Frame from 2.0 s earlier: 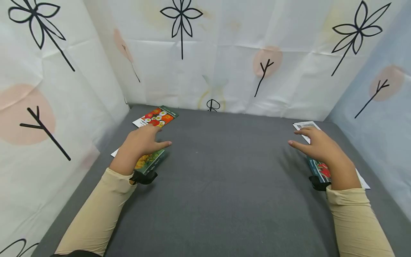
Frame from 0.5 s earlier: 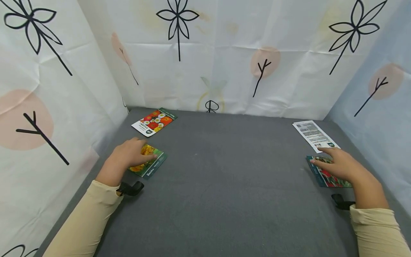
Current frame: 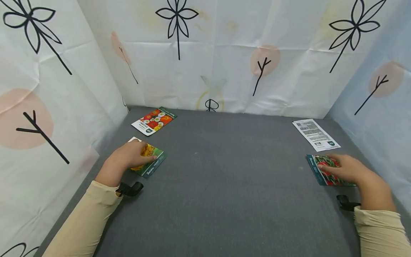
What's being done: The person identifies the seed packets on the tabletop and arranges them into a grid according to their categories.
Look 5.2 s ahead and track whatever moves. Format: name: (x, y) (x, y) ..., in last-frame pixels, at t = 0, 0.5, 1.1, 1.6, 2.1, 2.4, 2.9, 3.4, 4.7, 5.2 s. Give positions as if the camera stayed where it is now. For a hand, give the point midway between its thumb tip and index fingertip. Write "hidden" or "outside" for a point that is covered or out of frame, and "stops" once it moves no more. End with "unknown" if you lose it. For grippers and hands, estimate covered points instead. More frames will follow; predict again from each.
red chili pepper seed packet: (335, 171) (335, 171) (335, 171) (335, 171) (335, 171) (332, 170) (329, 170) (324, 169) (312, 168) (308, 167)

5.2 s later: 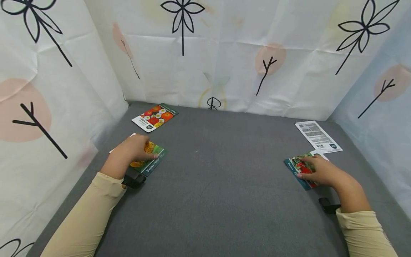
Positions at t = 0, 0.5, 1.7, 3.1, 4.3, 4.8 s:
red chili pepper seed packet: (310, 169) (304, 169) (295, 167) (286, 166) (280, 167) (278, 167)
right hand: (301, 169) (295, 169) (284, 170) (276, 171) (270, 174) (268, 174)

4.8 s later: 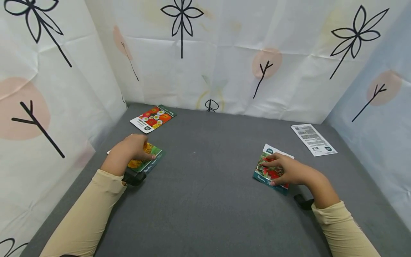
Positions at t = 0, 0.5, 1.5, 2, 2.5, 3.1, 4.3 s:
red chili pepper seed packet: (274, 168) (271, 168) (264, 166) (262, 166) (259, 166) (256, 165) (251, 164)
right hand: (264, 175) (262, 176) (255, 176) (253, 176) (251, 175) (248, 175) (245, 175)

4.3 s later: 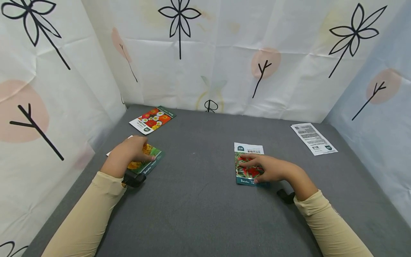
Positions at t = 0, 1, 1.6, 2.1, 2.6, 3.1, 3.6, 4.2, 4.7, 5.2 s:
yellow flower seed packet: (137, 157) (137, 157) (138, 158) (138, 159) (140, 159) (144, 159) (146, 160) (148, 160) (149, 161) (151, 161)
left hand: (149, 153) (149, 154) (150, 154) (150, 155) (153, 156) (157, 157) (158, 158) (161, 159) stops

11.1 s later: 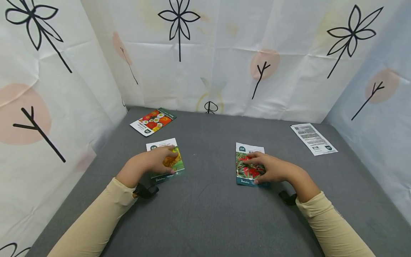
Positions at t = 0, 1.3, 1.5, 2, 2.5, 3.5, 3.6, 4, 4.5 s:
yellow flower seed packet: (166, 160) (170, 160) (170, 160) (175, 160) (179, 160) (189, 161) (190, 161) (198, 161) (202, 161)
left hand: (175, 164) (177, 165) (176, 166) (180, 168) (183, 169) (193, 170) (194, 170) (201, 170) (207, 171)

